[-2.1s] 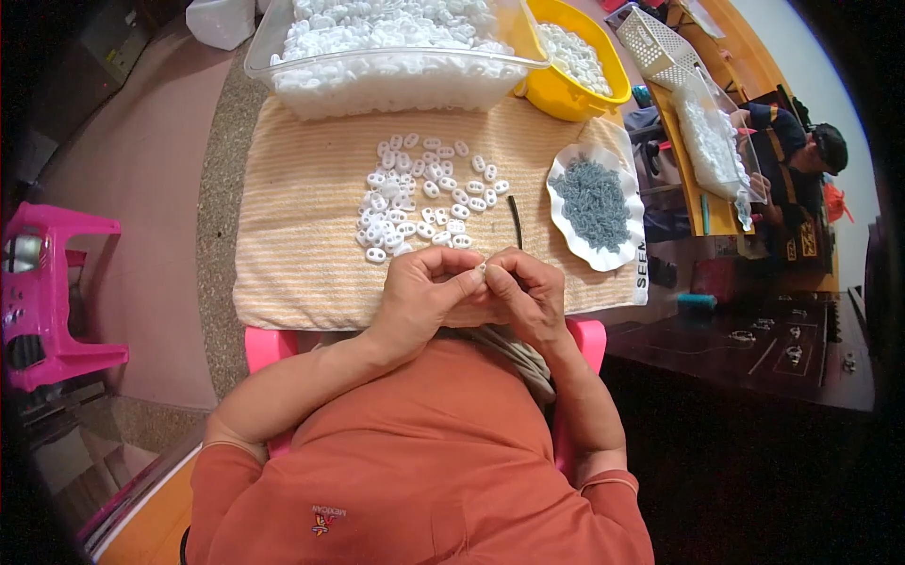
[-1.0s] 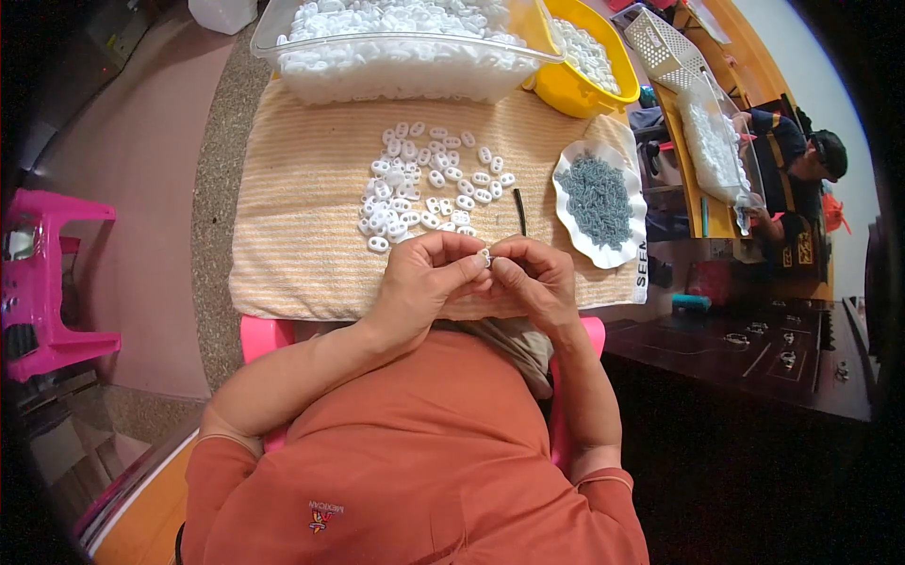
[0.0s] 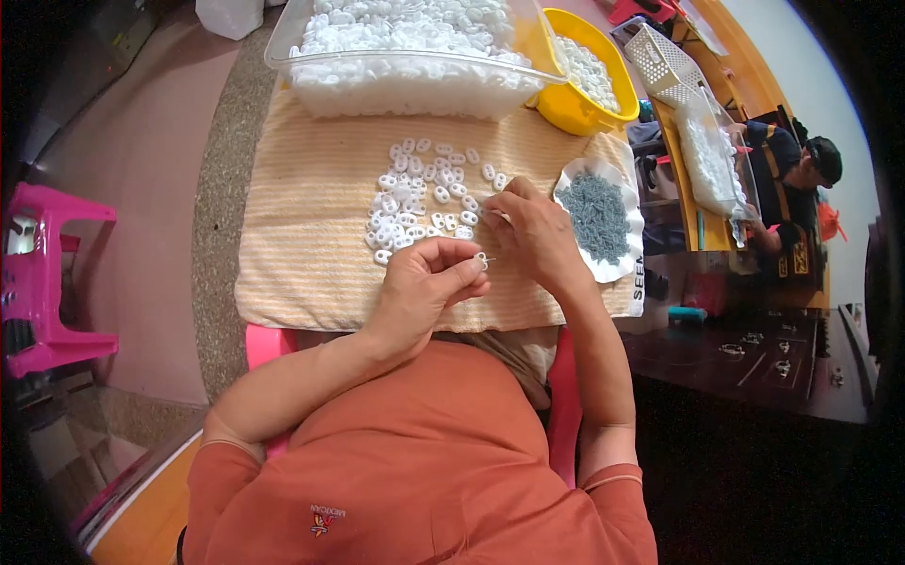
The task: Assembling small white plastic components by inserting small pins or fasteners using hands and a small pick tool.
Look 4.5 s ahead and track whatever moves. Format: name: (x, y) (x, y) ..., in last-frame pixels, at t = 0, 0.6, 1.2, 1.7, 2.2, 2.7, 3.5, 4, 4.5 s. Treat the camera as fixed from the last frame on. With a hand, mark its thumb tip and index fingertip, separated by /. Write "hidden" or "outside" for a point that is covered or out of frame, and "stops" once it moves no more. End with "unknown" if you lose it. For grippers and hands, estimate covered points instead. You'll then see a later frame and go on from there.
left hand: (475, 261)/(477, 254) (474, 260)/(476, 253) (475, 263)/(478, 257) (478, 266)/(479, 258) (478, 267)/(481, 261) (479, 269)/(482, 262) (481, 275)/(484, 266) (485, 275)/(487, 268) (490, 278)/(492, 272)
right hand: (495, 217)/(497, 208) (498, 229)/(494, 212) (502, 275)/(501, 251) (502, 277)/(499, 249) (501, 279)/(497, 250) (498, 283)/(491, 254) (498, 286)/(490, 258) (502, 287)/(493, 259) (507, 293)/(498, 261)

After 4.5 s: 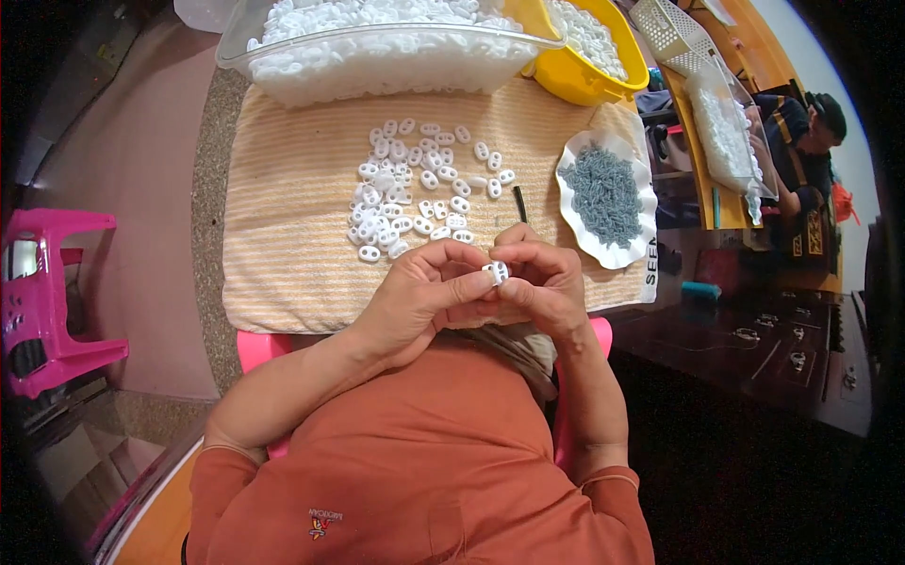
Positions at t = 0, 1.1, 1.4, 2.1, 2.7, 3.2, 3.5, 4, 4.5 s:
left hand: (484, 274)/(487, 266) (485, 279)/(483, 281) (478, 264)/(480, 266) (471, 259)/(469, 260) (469, 255)/(467, 257) (472, 258)/(475, 255) (473, 260)/(474, 256) (454, 234)/(448, 223) (440, 219)/(434, 206)
right hand: (504, 290)/(494, 254) (500, 289)/(498, 265) (568, 187)/(566, 171) (517, 229)/(505, 214) (506, 234)/(509, 231) (488, 266)/(488, 259) (488, 267)/(481, 257) (490, 266)/(486, 258) (486, 269)/(485, 266)

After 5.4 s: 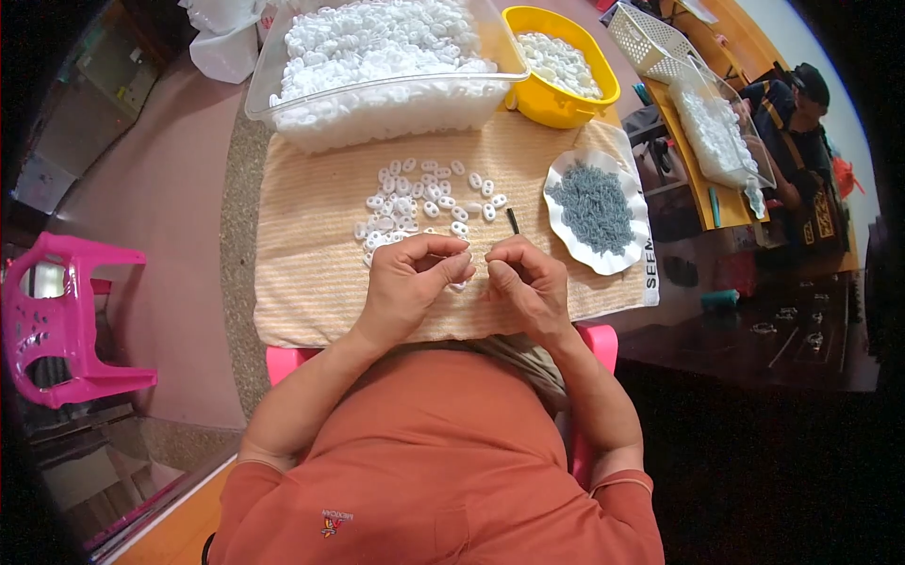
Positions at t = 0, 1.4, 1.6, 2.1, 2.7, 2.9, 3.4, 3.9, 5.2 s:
small white plastic insert: (465, 254) (471, 270) stops
left hand: (462, 258)/(463, 248) (473, 275)/(475, 266) (471, 274)/(473, 264) (470, 270)/(478, 264) (475, 281)/(476, 270) (478, 287)/(478, 277) (470, 273)/(473, 260) stops

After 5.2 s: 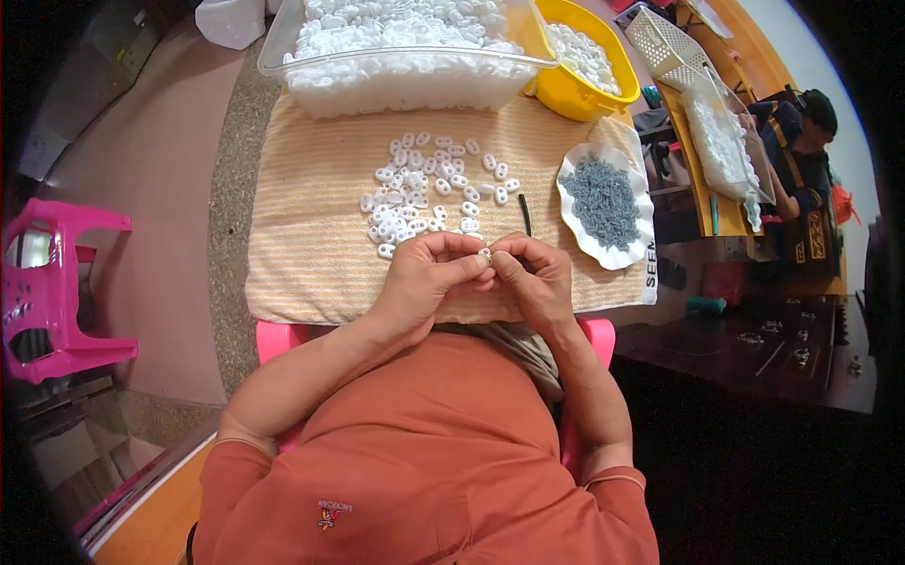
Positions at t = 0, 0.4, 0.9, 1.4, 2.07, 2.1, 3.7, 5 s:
small white plastic insert: (485, 254) (487, 251) (485, 256) (478, 240) (461, 221) (462, 222) (456, 215) (467, 229)
left hand: (480, 258)/(482, 248) (479, 254)/(481, 244) (481, 258)/(483, 248) (470, 244)/(473, 234) (443, 215)/(444, 206) (443, 215)/(444, 206) (445, 219)/(445, 208) (459, 233)/(458, 225)
right hand: (496, 256)/(489, 256) (504, 254)/(495, 243) (496, 258)/(491, 257) (509, 237)/(502, 228) (483, 236)/(486, 225) (485, 236)/(488, 227) (476, 253)/(470, 236) (504, 245)/(502, 221)

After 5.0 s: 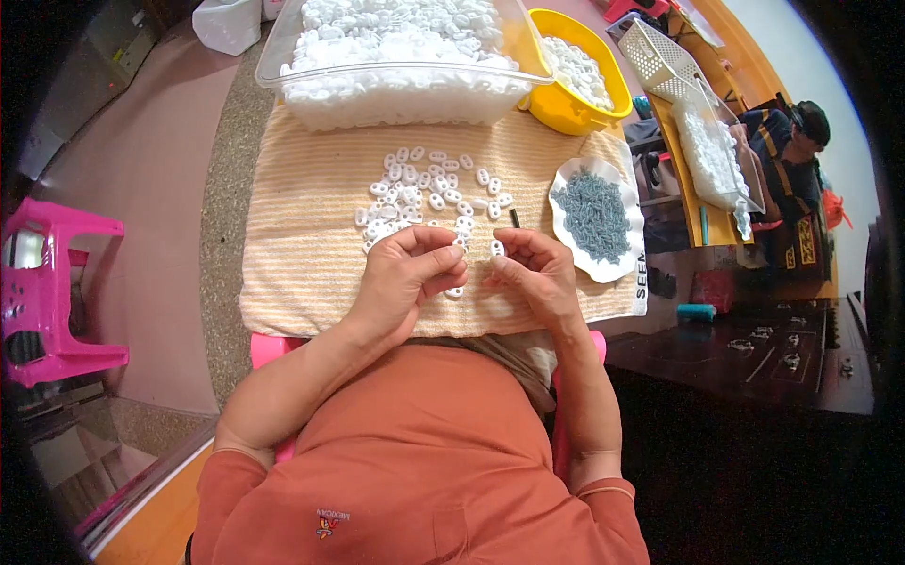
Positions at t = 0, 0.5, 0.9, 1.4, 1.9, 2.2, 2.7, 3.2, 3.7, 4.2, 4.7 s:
small white plastic insert: (461, 244) (466, 254) (470, 256) (472, 260) (473, 262) (474, 264) (475, 266) (475, 267) (476, 267) hidden hidden
white oval two-hole plastic shell: (498, 249) (495, 251) (493, 253) (490, 257) (485, 262) (484, 264) (485, 266) (485, 266) (486, 267) stops
left hand: (452, 248)/(451, 240) (460, 256)/(460, 249) (464, 261)/(464, 253) (468, 264)/(467, 255) (469, 266)/(470, 257) (470, 267)/(471, 259) (472, 270)/(473, 261) (471, 268)/(472, 262) (469, 269)/(472, 264) (473, 270)/(475, 264) (480, 273)/(475, 275)
right hand: (497, 260)/(494, 236) (495, 264)/(491, 238) (493, 267)/(489, 243) (489, 272)/(486, 244) (485, 275)/(481, 247) (485, 276)/(480, 249) (487, 277)/(481, 250) (489, 279)/(482, 251) (488, 280)/(483, 253) (490, 279)/(484, 254) (497, 286)/(489, 258)

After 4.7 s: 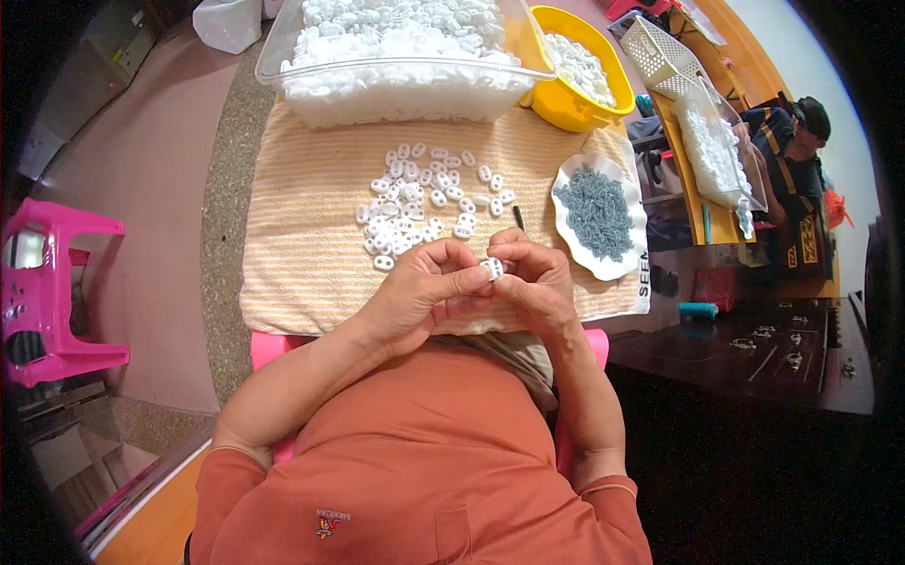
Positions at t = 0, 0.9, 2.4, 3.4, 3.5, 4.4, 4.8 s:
left hand: (481, 270)/(477, 272) (482, 275)/(478, 278) (428, 217)/(432, 220) (480, 268)/(481, 255) (480, 269)/(482, 256) (470, 265)/(473, 246) (478, 270)/(482, 257)
right hand: (499, 284)/(491, 255) (492, 292)/(489, 263) (465, 290)/(465, 269) (487, 264)/(485, 261) (490, 264)/(486, 262) (494, 254)/(484, 245) (490, 265)/(489, 251)

